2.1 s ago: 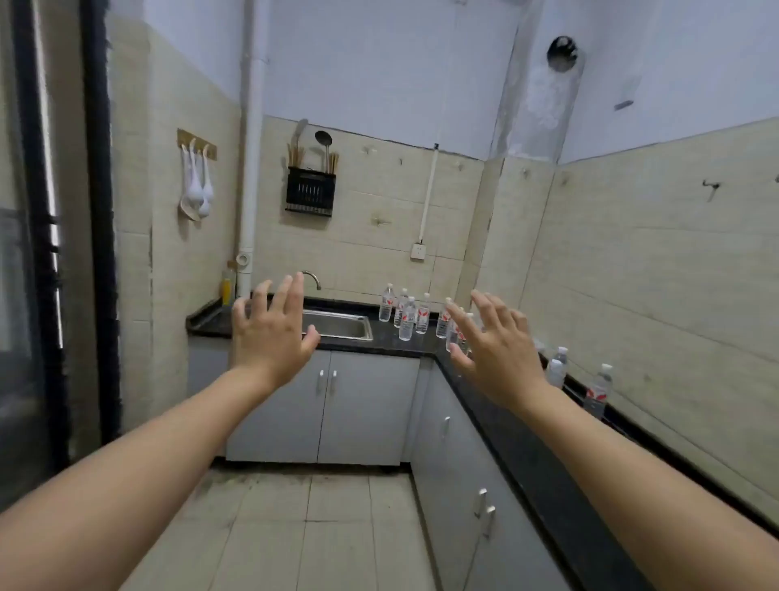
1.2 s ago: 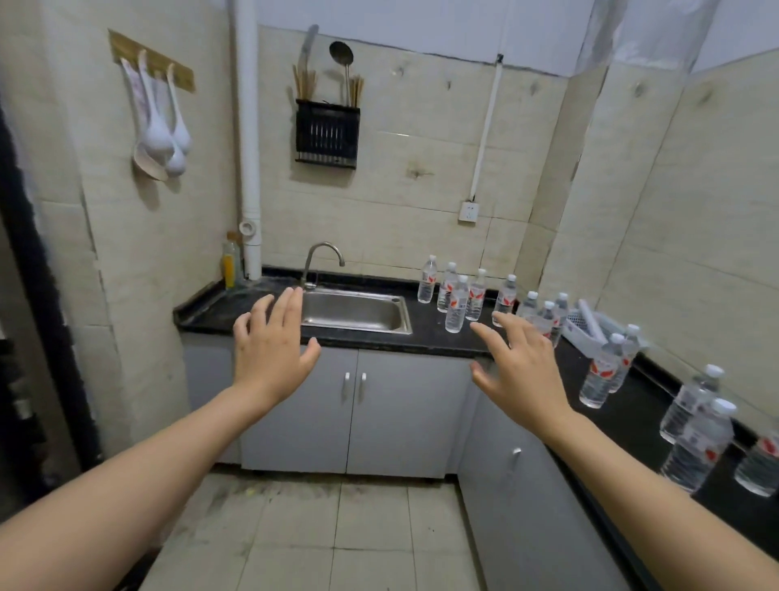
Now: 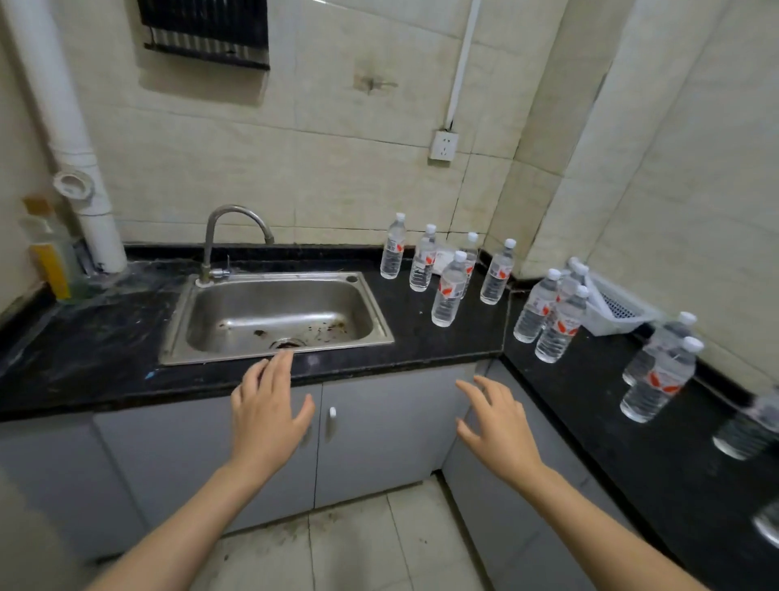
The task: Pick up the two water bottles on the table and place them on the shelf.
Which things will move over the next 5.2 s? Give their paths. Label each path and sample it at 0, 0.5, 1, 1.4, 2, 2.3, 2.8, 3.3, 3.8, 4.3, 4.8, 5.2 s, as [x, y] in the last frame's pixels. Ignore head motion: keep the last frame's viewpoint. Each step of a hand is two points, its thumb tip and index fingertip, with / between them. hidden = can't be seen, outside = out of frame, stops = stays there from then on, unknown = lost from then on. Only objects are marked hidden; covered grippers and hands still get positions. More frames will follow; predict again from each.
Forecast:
clear water bottle with red label: [449, 290] [449, 290] [449, 290] [449, 290] [455, 280] [456, 283] [457, 281] [485, 304] [577, 400] outside hidden hidden
clear water bottle with red label: [422, 258] [422, 258] [422, 258] [422, 258] [424, 256] [422, 262] [423, 278] [452, 291] [532, 359] [655, 570] outside hidden
left hand: [307, 393]/[287, 348] [424, 352]/[407, 325] [412, 331]/[396, 315] [410, 297]/[394, 287] [438, 258]/[413, 242] [436, 260]/[423, 249] [437, 278]/[422, 266] [460, 300]/[456, 278] [542, 374]/[548, 348] outside/[688, 558] outside unknown
right hand: [455, 414]/[457, 372] [486, 365]/[497, 343] [462, 333]/[470, 316] [444, 295]/[467, 283] [447, 281]/[459, 268] [449, 285]/[456, 271] [449, 285]/[458, 271] [471, 309]/[492, 297] [553, 395]/[597, 401] outside unknown

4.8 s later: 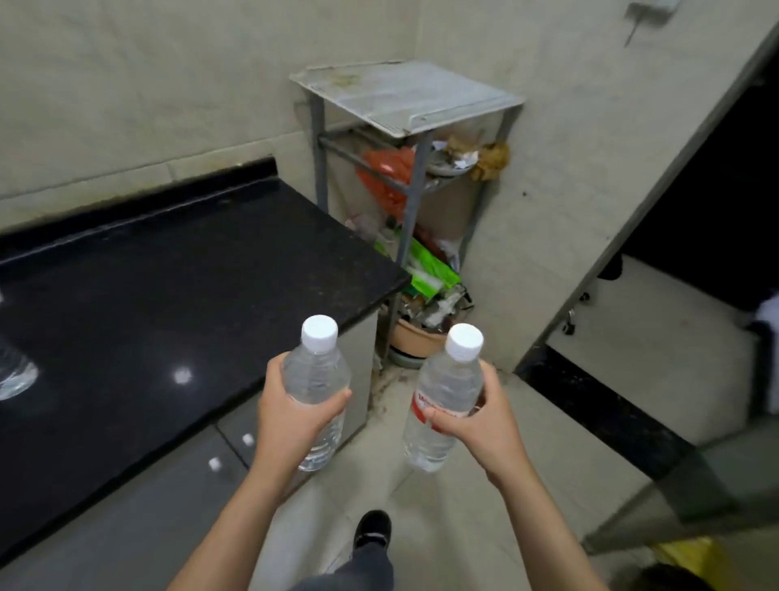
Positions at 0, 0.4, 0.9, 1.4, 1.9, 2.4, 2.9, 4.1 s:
clear water bottle with red label: [443, 400] [563, 264] [614, 168] [566, 48] [474, 20] [438, 2] [431, 13] [451, 2]
clear water bottle with red label: [315, 394] [461, 247] [549, 160] [529, 27] outside outside outside [424, 2]
left hand: [348, 392]/[307, 355] [482, 258]/[453, 226] [556, 174]/[521, 153] [523, 42]/[489, 24] [440, 1]/outside outside [415, 6]/outside [364, 35]/[333, 27]
right hand: [418, 413]/[451, 360] [540, 276]/[570, 238] [601, 180]/[609, 159] [546, 69]/[562, 37] [462, 18]/[472, 2] [427, 4]/outside [426, 18]/[420, 3] [407, 49]/[402, 21]

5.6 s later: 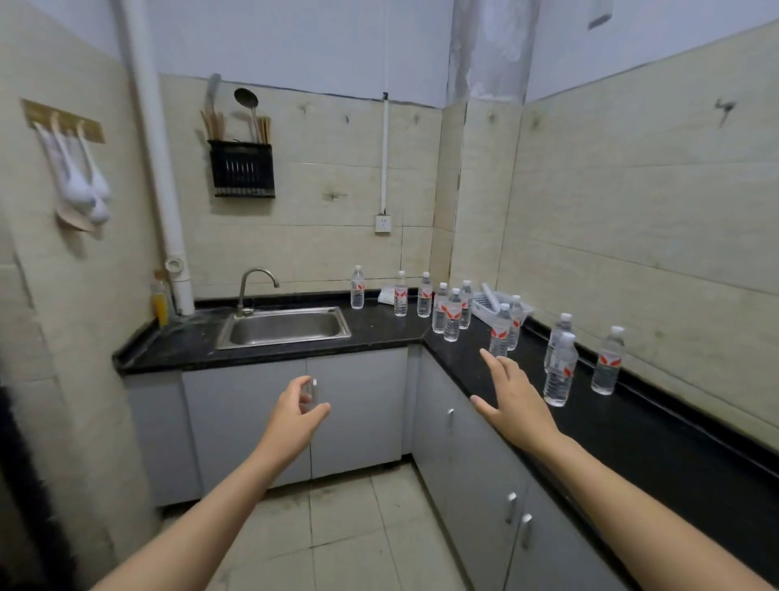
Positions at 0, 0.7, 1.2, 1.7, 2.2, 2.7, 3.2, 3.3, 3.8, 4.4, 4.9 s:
clear water bottle with red label: [357, 288] [357, 288] [357, 288] [357, 288] [357, 288] [357, 288] [358, 284] [358, 287] [360, 290] [375, 307] [395, 310]
clear water bottle with red label: [400, 294] [400, 294] [400, 294] [400, 294] [400, 294] [400, 294] [400, 293] [401, 294] [401, 295] [402, 305] [415, 305]
left hand: [328, 400]/[313, 375] [302, 328]/[291, 316] [301, 299]/[292, 294] [349, 306]/[344, 303] [370, 305]/[364, 304] [361, 294]/[355, 293] [364, 278]/[353, 274] [365, 279]/[354, 274] [365, 283]/[360, 276] [382, 303]/[385, 294] [398, 300]/[398, 292]
right hand: [470, 394]/[484, 345] [388, 322]/[393, 293] [359, 303]/[361, 283] [386, 311]/[389, 297] [400, 306]/[405, 296] [397, 289]/[402, 279] [392, 287]/[407, 281] [392, 286]/[406, 282] [393, 288]/[404, 283] [396, 295]/[406, 290] [406, 295]/[420, 291]

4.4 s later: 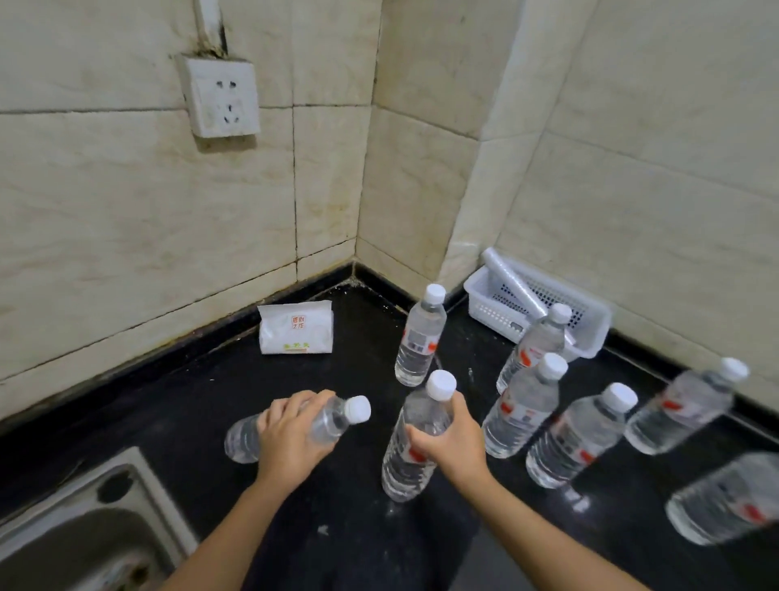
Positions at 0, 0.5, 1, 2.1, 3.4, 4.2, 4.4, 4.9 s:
clear water bottle with red label: [296, 428] [436, 508] outside hidden hidden hidden hidden hidden
clear water bottle with red label: [417, 437] [571, 540] outside hidden hidden hidden hidden hidden
left hand: [337, 435]/[329, 393] [468, 509]/[440, 447] outside unknown
right hand: [403, 429]/[430, 396] [553, 535]/[601, 496] outside unknown

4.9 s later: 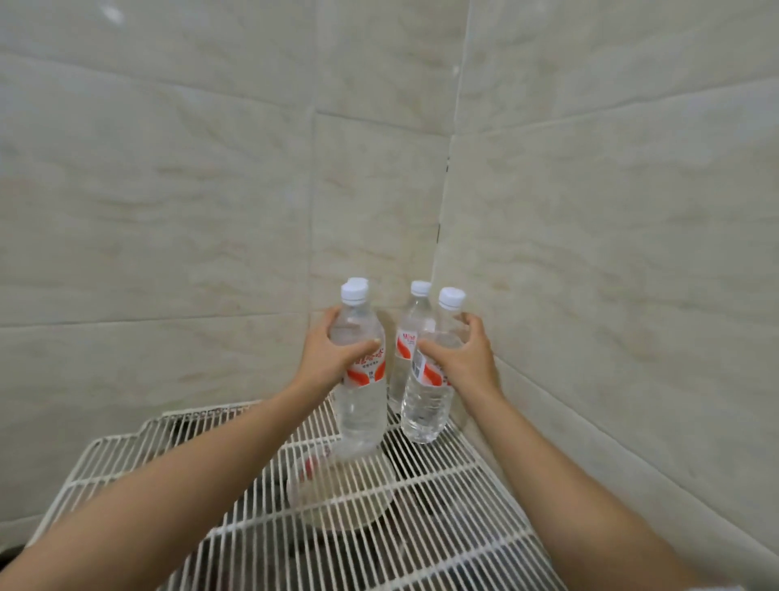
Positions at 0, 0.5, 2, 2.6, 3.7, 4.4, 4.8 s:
clear water bottle with red label: [359, 368] [388, 368] [355, 393] hidden hidden hidden hidden
clear water bottle with red label: [435, 366] [434, 369] [407, 397] hidden hidden hidden hidden
left hand: [378, 341]/[346, 305] [397, 356]/[377, 319] outside unknown
right hand: [413, 339]/[450, 313] [407, 349]/[437, 318] [128, 524]/[146, 445] unknown

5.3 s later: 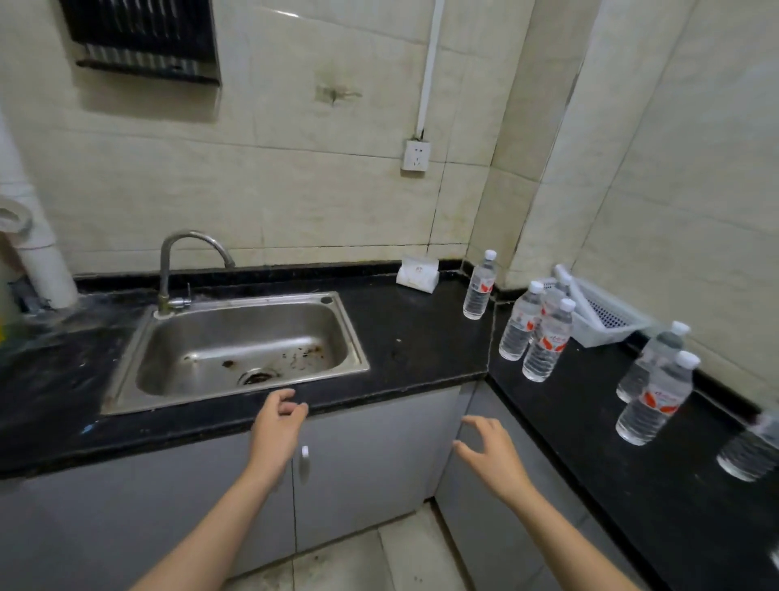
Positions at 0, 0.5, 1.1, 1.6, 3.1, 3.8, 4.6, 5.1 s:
clear water bottle with red label: [480, 285] [480, 285] [480, 285] [480, 285] [459, 287] [463, 305] [574, 504] outside
clear water bottle with red label: [521, 322] [521, 322] [521, 322] [524, 316] [494, 335] [508, 347] outside outside
left hand: [301, 403]/[294, 390] [393, 374]/[388, 367] [447, 337]/[443, 335] [476, 295]/[458, 284] [466, 284]/[461, 262] [472, 302]/[470, 282] [581, 505]/[605, 473] outside
right hand: [453, 441]/[459, 418] [496, 410]/[505, 398] [500, 327]/[521, 310] [510, 302]/[546, 291] [481, 316]/[505, 306] [492, 331]/[523, 311] [608, 586]/outside outside

